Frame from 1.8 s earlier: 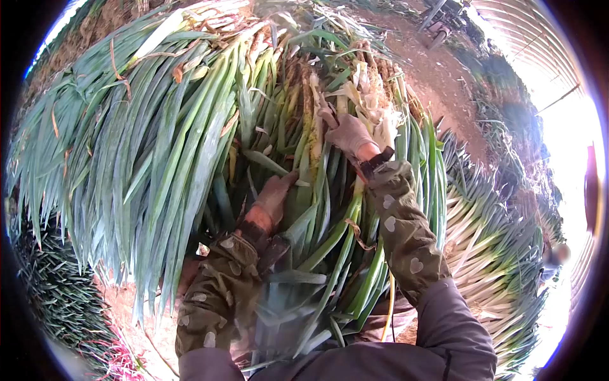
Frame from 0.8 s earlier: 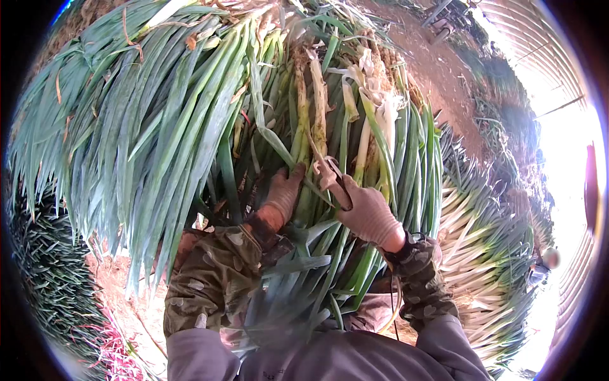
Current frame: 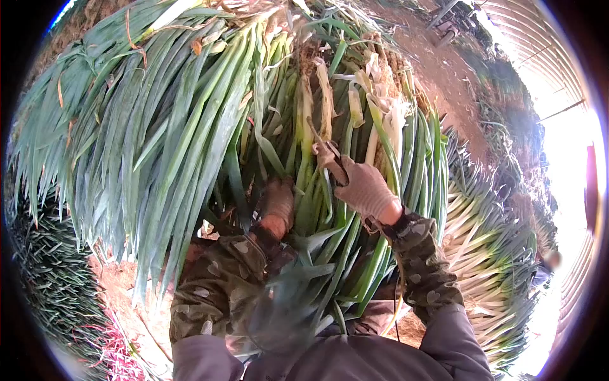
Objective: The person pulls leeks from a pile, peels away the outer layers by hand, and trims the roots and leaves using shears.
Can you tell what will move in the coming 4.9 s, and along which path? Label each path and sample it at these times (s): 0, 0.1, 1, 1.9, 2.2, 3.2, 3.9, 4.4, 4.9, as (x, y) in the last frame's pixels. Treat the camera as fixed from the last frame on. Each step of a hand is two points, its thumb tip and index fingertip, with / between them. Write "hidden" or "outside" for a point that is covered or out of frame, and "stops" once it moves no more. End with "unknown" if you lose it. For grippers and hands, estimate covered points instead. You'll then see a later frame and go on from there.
cloth-wrapped peeling tool with hose: (329, 160) (329, 153) (316, 92) (371, 243) (375, 255) (395, 228) (397, 193) (344, 193) (339, 193)
small bunch of leeks: (309, 170) (309, 168) (309, 154) (326, 188) (340, 206) (363, 218) (401, 178) (380, 172) (380, 172)
leek with white stalk: hidden hidden hidden hidden hidden hidden hidden (242, 81) (252, 112)
left hand: (288, 177)/(288, 174) (288, 176)/(289, 172) (290, 180)/(283, 170) (306, 183)/(301, 175) (308, 199)/(306, 192) (358, 206)/(338, 200) (395, 199)/(388, 178) (254, 68)/(237, 50) (279, 154)/(260, 109)
right hand: (342, 186)/(348, 170) (337, 175)/(344, 158) (319, 100)/(309, 92) (377, 280)/(379, 248) (381, 293)/(381, 261) (398, 265)/(397, 236) (403, 234)/(399, 195) (361, 233)/(357, 196) (341, 236)/(358, 188)

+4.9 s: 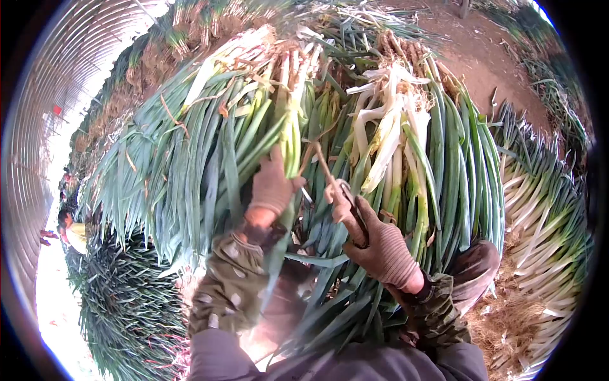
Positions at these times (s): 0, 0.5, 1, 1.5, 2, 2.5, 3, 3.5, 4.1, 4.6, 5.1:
cloth-wrapped peeling tool with hose: (344, 206) (338, 234) (332, 188) (327, 147) (328, 121) (337, 194) (327, 180) (326, 145) (322, 108) (327, 123) (353, 184)
leek with white stalk: (285, 148) (306, 165) (305, 155) (306, 148) (308, 154) (308, 154) (308, 154) (311, 139) (312, 136) (314, 135) (317, 154)
leek with brownish stalk: (294, 148) (317, 176) (316, 181) (315, 181) (316, 192) (354, 241) (330, 221) stops
left hand: (302, 180)/(278, 148) (330, 226)/(308, 204) (326, 233)/(303, 200) (325, 235)/(300, 200) (325, 234)/(303, 204) (362, 292)/(344, 258) (296, 201)/(301, 196) (313, 162)/(309, 153) (314, 155)/(308, 148) (317, 150)/(309, 143) (330, 176)/(307, 161)
right hand: (349, 244)/(365, 198) (345, 268)/(359, 226) (336, 213)/(346, 186) (331, 161)/(341, 151) (325, 132)/(334, 123) (345, 224)/(353, 186) (335, 196)/(343, 176) (330, 157)/(339, 140) (321, 111)/(332, 107) (330, 139)/(336, 126) (357, 211)/(363, 173)

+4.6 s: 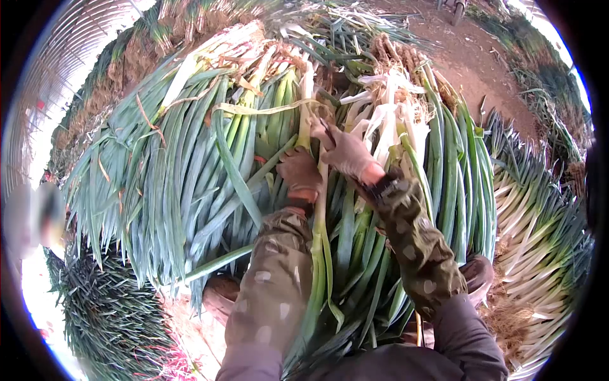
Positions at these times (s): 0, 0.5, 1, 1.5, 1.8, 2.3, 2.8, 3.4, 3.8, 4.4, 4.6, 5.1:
cloth-wrapped peeling tool with hose: (322, 132) (352, 203) (361, 245) (387, 210) (350, 219) (332, 213) (326, 209) (322, 197) (321, 174) (317, 138) (316, 131) (325, 120)
leek with white stalk: (304, 143) (307, 165) (319, 191) (350, 231) (391, 252) (363, 262) stops
leek with brownish stalk: (319, 229) (319, 229) (319, 229) (364, 242) hidden hidden hidden hidden hidden hidden hidden hidden
leek with white stalk: hidden hidden hidden hidden (307, 181) (307, 181) (308, 175) (314, 168) (312, 164) (309, 162) (310, 164) (311, 169)
left hand: (307, 160)/(299, 152) (321, 190)/(296, 172) (335, 213)/(316, 195) (356, 249)/(349, 237) (390, 277)/(385, 256) (298, 191)/(299, 188) (309, 191)/(298, 184) (314, 181)/(303, 177) (308, 178)/(301, 177) (307, 183)/(306, 179) (307, 184)/(307, 180) (311, 193)/(302, 183)
right hand: (325, 152)/(331, 136) (356, 234)/(363, 192) (368, 276)/(376, 231) (388, 241)/(388, 203) (361, 255)/(361, 214) (340, 242)/(344, 215) (333, 231)/(336, 204) (331, 219)/(337, 193) (322, 186)/(331, 171) (314, 139)/(320, 138) (309, 133)/(321, 132) (322, 135)/(323, 119)

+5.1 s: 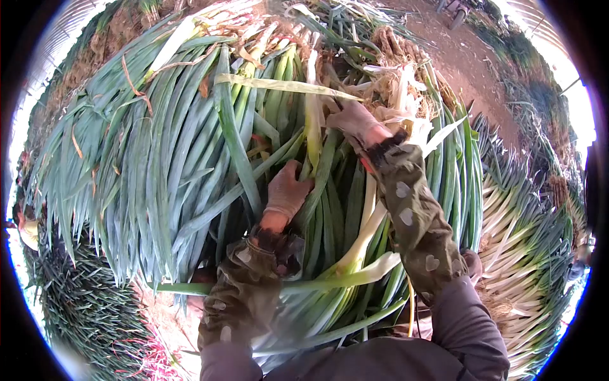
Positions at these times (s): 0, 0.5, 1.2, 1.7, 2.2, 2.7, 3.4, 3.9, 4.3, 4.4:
cloth-wrapped peeling tool with hose: (331, 103) (351, 228) (342, 260) (347, 241) (420, 282) (414, 305) stops
leek with white stalk: (358, 250) (358, 250) (358, 250) (358, 250) (358, 250) (358, 250) (476, 160) (484, 184) (581, 232) (577, 229)
leek with white stalk: (314, 152) (312, 162) (312, 181) (309, 182) (329, 193) (333, 194) (264, 167) (295, 176) (363, 199) (414, 211)
left hand: (311, 179)/(301, 168) (316, 186)/(299, 174) (310, 200)/(296, 188) (314, 206)/(297, 193) (320, 222)/(316, 203) (325, 220)/(320, 201) (273, 186)/(266, 169) (300, 195)/(296, 176) (372, 230)/(366, 198) (414, 249)/(413, 215)
right hand: (328, 118)/(328, 102) (361, 267)/(367, 218) (352, 289)/(359, 257) (351, 274)/(364, 229) (403, 315)/(435, 275) (408, 278)/(416, 259) (473, 70)/(483, 71) (456, 108)/(460, 88) (545, 178)/(552, 156) (543, 178)/(550, 154)

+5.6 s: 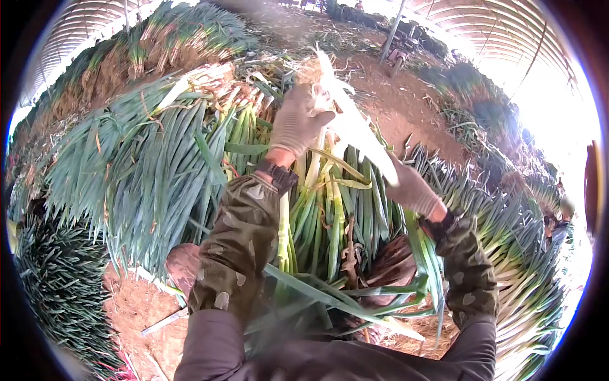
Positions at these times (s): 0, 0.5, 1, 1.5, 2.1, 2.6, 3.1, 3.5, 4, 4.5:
leek with white stalk: (392, 176) (379, 217) (386, 223) (389, 230) (414, 226) (415, 223) (402, 222) (387, 231) (392, 206) (357, 186)
leek with white stalk: (381, 167) (370, 209) (372, 215) (368, 229) (403, 220) (405, 215) (391, 218) (379, 226) (389, 207) (351, 179)
leek outer leaf with sheath: (309, 110) (249, 155) (269, 156) hidden hidden hidden hidden hidden hidden hidden
leek outer leaves with sheath: hidden hidden hidden (291, 185) (195, 123) (300, 166) hidden hidden hidden hidden
left hand: (337, 115)/(311, 92) (271, 112)/(265, 95) (246, 91)/(247, 96) (348, 215)/(350, 202) (236, 127)/(236, 110) (314, 198)/(315, 188) (363, 193)/(385, 176) (362, 181)/(379, 171) (199, 100)/(195, 92) (338, 238)/(333, 237)
right hand: (390, 184)/(382, 144) (378, 235)/(380, 201) (379, 245)/(379, 227) (378, 255)/(373, 243) (401, 240)/(400, 233) (406, 233)/(405, 213) (397, 241)/(395, 223) (385, 255)/(381, 241) (416, 210)/(405, 197) (369, 172)/(359, 156)

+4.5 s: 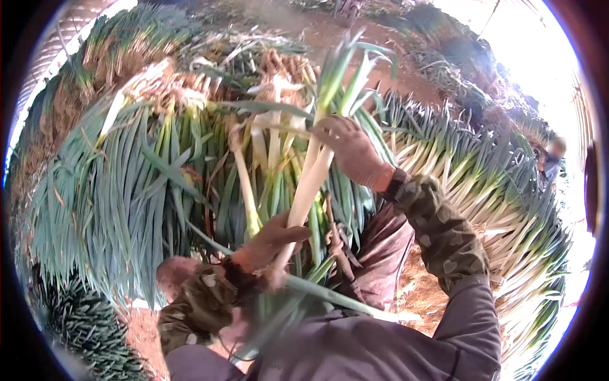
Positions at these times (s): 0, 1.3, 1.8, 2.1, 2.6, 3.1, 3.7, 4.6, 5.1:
leek with white stalk: (322, 162) (334, 188) (329, 187) (341, 193) (343, 185) (347, 176) (352, 197) (425, 217) (548, 306)
leek with white stalk: (311, 157) (316, 190) (311, 192) (319, 198) (318, 185) (317, 180) (333, 192) (412, 223) (547, 302)
leek outer leaf: hidden hidden (359, 129) (370, 128) (412, 229) (413, 307) hidden hidden hidden
left hand: (310, 232)/(306, 227) (317, 270)/(318, 265) (306, 272)/(312, 269) (320, 278)/(325, 276) (319, 252)/(325, 255) (314, 257)/(319, 255) (323, 256)/(328, 259) (369, 158)/(383, 159) (534, 226)/(522, 186)
right hand: (333, 143)/(316, 127) (333, 177)/(331, 186) (339, 142)/(345, 148) (349, 146)/(359, 150) (425, 212)/(411, 192) (404, 343)/(408, 339) (373, 181)/(413, 147) (438, 283)/(450, 251) (524, 322)/(540, 321)

